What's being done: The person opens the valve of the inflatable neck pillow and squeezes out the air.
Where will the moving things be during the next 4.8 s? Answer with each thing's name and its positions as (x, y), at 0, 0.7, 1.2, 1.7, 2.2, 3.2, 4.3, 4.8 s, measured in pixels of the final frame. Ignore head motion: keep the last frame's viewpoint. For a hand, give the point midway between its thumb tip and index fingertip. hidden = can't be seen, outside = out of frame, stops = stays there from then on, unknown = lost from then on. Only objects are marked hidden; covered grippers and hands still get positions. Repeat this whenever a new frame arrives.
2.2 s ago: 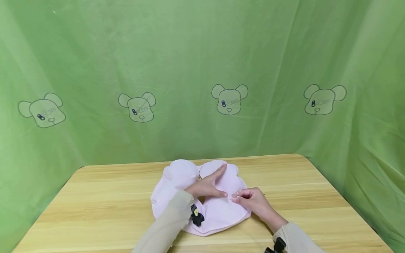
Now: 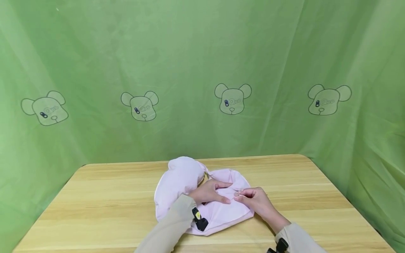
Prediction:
left hand: (241, 192) (240, 194) (240, 195) (241, 194) (233, 187) (188, 175) (194, 193) (198, 198)

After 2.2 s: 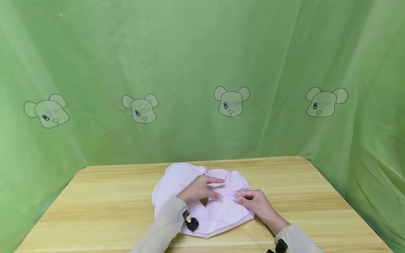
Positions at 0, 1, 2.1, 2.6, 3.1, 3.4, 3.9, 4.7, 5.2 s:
left hand: (233, 188) (187, 177) (194, 194) (198, 199) (200, 200) (201, 201) (206, 200) (213, 205) (217, 206)

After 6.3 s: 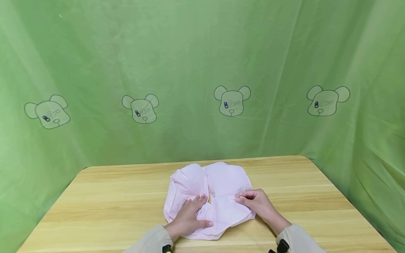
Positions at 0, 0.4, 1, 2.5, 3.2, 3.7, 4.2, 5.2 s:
left hand: (220, 208) (217, 201) (228, 178) (241, 185) (244, 190) (245, 192) (246, 194) (246, 196)

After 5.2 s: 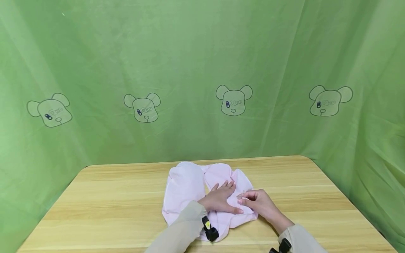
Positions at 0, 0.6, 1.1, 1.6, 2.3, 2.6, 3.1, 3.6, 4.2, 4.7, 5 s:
left hand: (247, 195) (247, 195) (235, 185) (208, 178) (207, 195) (209, 199) (213, 205) (215, 210) (216, 206) (227, 185) (237, 182)

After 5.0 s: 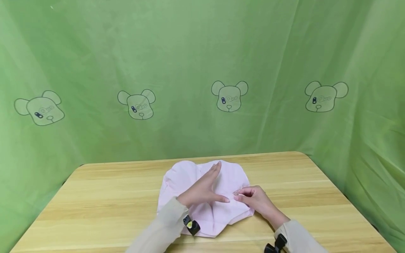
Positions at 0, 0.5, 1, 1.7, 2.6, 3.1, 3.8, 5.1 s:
left hand: (234, 179) (237, 178) (239, 183) (241, 188) unknown
right hand: (244, 195) (245, 194) (245, 194) (245, 196) (244, 196) (244, 197) (246, 189) (253, 167)

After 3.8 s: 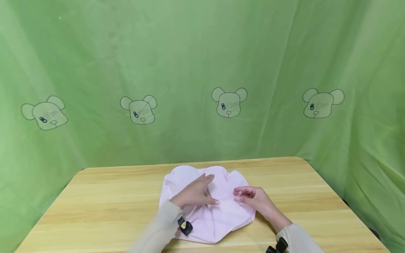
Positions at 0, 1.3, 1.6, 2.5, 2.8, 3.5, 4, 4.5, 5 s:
left hand: (226, 186) (176, 174) (177, 176) (171, 174) (169, 174) (171, 169) (175, 167) stops
right hand: (245, 192) (252, 170) (251, 171) (257, 173) (258, 173) (255, 168) (245, 167) (246, 170) (250, 164)

